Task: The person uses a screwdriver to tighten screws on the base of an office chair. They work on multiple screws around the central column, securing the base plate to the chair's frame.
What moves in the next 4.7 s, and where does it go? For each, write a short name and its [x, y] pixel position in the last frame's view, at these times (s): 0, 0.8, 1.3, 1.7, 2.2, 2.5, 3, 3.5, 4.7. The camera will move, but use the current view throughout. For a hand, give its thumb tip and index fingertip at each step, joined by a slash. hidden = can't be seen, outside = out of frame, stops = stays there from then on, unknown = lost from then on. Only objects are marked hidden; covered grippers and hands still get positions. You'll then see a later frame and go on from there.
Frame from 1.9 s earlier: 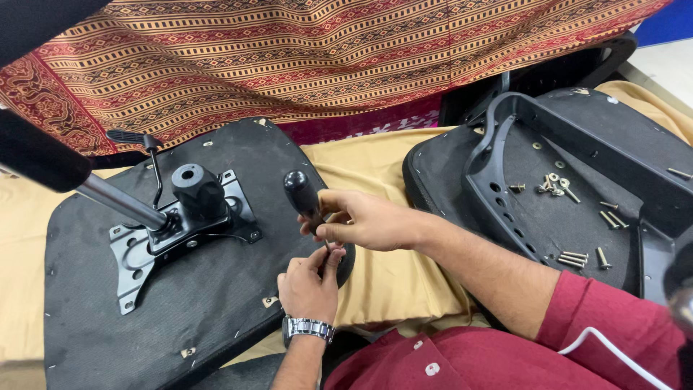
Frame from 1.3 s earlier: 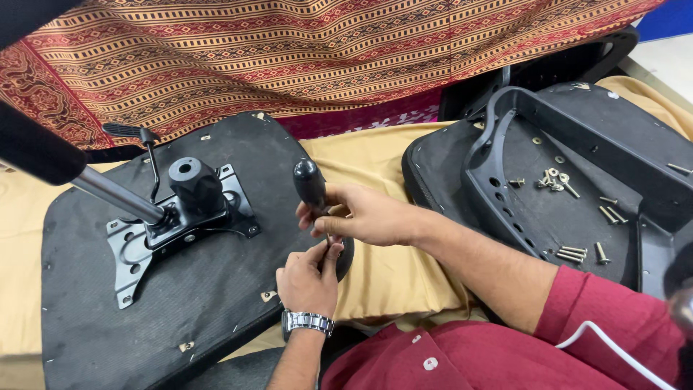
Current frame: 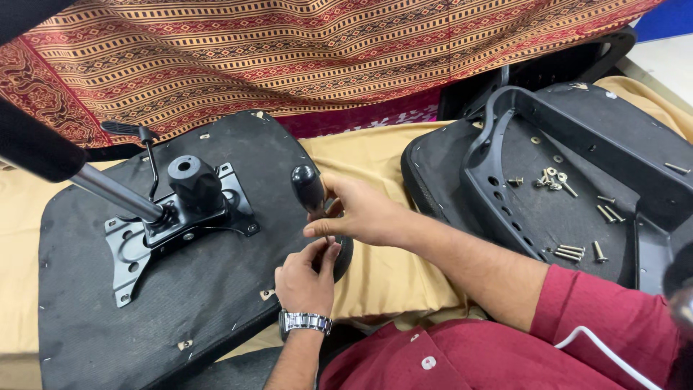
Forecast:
right hand: [313, 229]/[314, 206] [311, 236]/[298, 219] [312, 236]/[311, 211] [312, 233]/[301, 214] [315, 232]/[315, 208] [318, 230]/[318, 207] [312, 234]/[302, 221] [311, 233]/[311, 209] [315, 242]/[321, 215]

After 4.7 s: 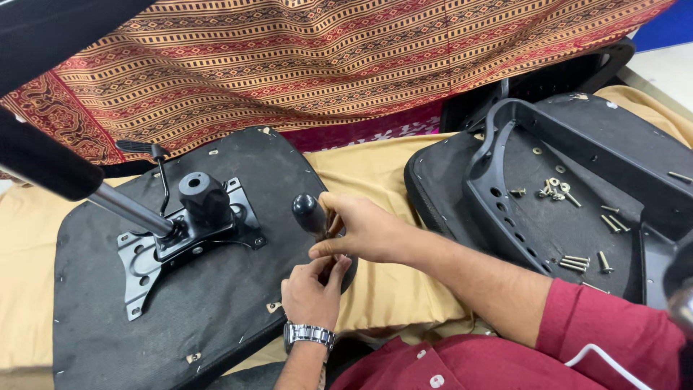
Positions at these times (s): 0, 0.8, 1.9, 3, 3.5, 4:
black-handled screwdriver: [317, 227] [298, 228] [313, 220] [309, 221] [310, 219] [306, 223]
right hand: [320, 254]/[325, 228] [314, 251]/[295, 213] [315, 247]/[324, 225] [320, 244]/[322, 222] [311, 250]/[328, 225] [309, 249]/[301, 228]

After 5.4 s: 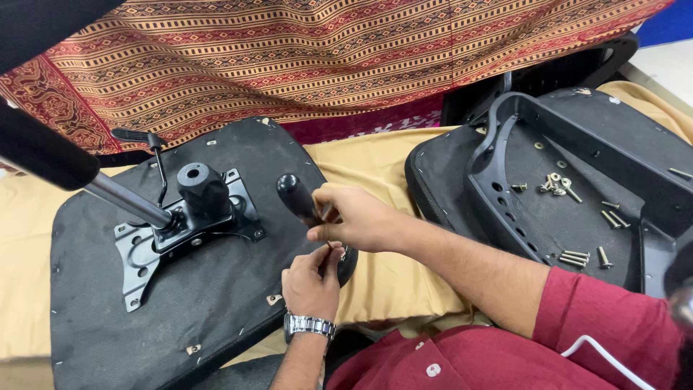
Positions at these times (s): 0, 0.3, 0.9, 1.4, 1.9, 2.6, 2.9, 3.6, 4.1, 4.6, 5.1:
black-handled screwdriver: [305, 211] [299, 214] [310, 216] [307, 210] [322, 209] [310, 209] [314, 205] [422, 170] [565, 213] [600, 243] [483, 197]
left hand: [340, 250]/[335, 251] [339, 250]/[335, 251] [338, 251]/[327, 253] [339, 252]/[336, 252] [342, 253]/[335, 252] [339, 253]/[335, 254] [337, 254]/[335, 251] [341, 256]/[353, 244] [520, 243]/[535, 239] [568, 268]/[587, 266] [451, 261]/[461, 256]
right hand: [311, 239]/[315, 221] [307, 233]/[311, 216] [310, 250]/[315, 219] [316, 237]/[310, 224] [312, 241]/[326, 212] [307, 240]/[325, 214] [305, 235]/[329, 213] [406, 176]/[409, 174] [548, 230]/[551, 229] [602, 259]/[610, 252] [472, 205]/[475, 206]

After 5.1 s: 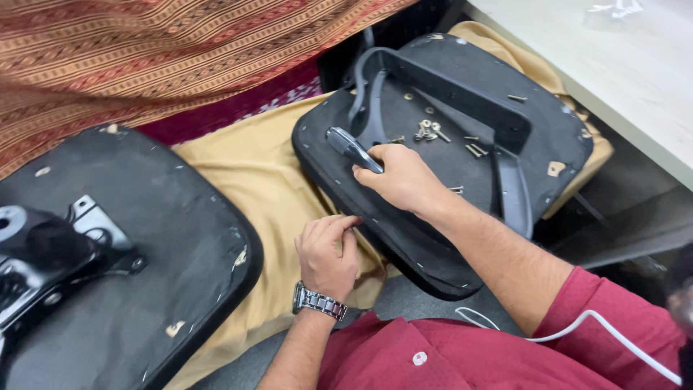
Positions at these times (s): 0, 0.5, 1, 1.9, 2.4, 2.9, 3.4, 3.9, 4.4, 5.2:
black-handled screwdriver: [366, 160] [211, 241] [160, 283] [109, 275] [97, 237] [97, 245] [88, 252] [71, 268] [79, 285] [53, 293]
silver screw: hidden [204, 265] [157, 306] [155, 307] [149, 310] [151, 306] [152, 305] [154, 302] [158, 304] hidden
left hand: [349, 229]/[357, 222] [203, 309]/[204, 299] [154, 323]/[147, 310] [164, 309]/[157, 302] [170, 306]/[153, 298] [164, 301]/[157, 296] [164, 300]/[158, 295] [168, 298]/[160, 302] [171, 299]/[157, 301] [149, 299]/[138, 298]
right hand: [357, 171]/[363, 170] [201, 263]/[217, 264] [156, 302]/[170, 301] [106, 293]/[111, 276] [90, 250]/[79, 233] [90, 260]/[82, 245] [82, 273]/[79, 254] [65, 298]/[42, 275] [80, 318]/[69, 291] [67, 321]/[71, 279]

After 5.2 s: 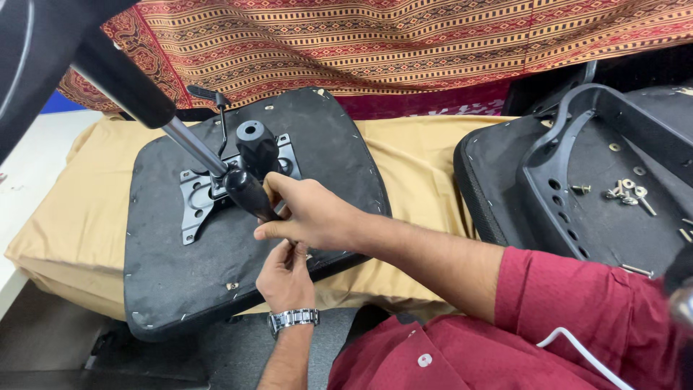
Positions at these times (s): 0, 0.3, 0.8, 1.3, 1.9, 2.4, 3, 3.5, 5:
black-handled screwdriver: [261, 209] [267, 206] [267, 207] [258, 217] [268, 216] [277, 203] stops
right hand: [262, 234]/[274, 203] [271, 235]/[274, 208] [269, 234]/[253, 213] [267, 239]/[271, 212] [262, 245]/[259, 225] [268, 226]/[266, 209] [277, 229]/[276, 207] [277, 232]/[276, 209] [280, 235]/[268, 216]

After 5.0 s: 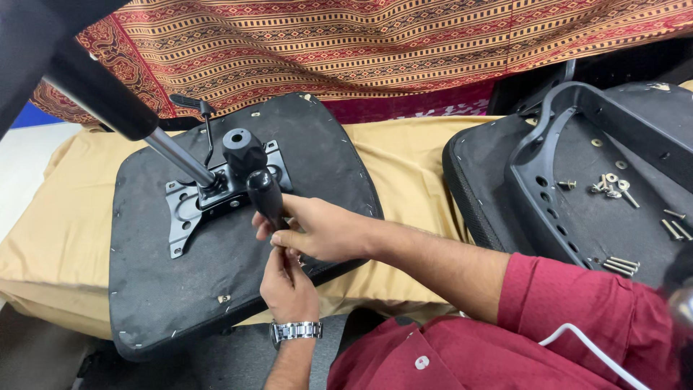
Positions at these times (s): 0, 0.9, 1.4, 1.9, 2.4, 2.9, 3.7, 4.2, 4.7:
left hand: [291, 250]/[289, 238] [298, 248]/[290, 241] [293, 246]/[291, 239] [296, 245]/[295, 243] [294, 245]/[296, 241] [295, 246]/[294, 247] [295, 248]/[297, 250] [298, 250]/[290, 236] [298, 251]/[298, 249]
right hand: [276, 244]/[262, 225] [278, 240]/[284, 213] [276, 240]/[263, 222] [278, 241]/[280, 220] [275, 240]/[264, 223] [272, 242]/[274, 223] [273, 245]/[261, 227] [279, 246]/[285, 217] [274, 250]/[263, 232]

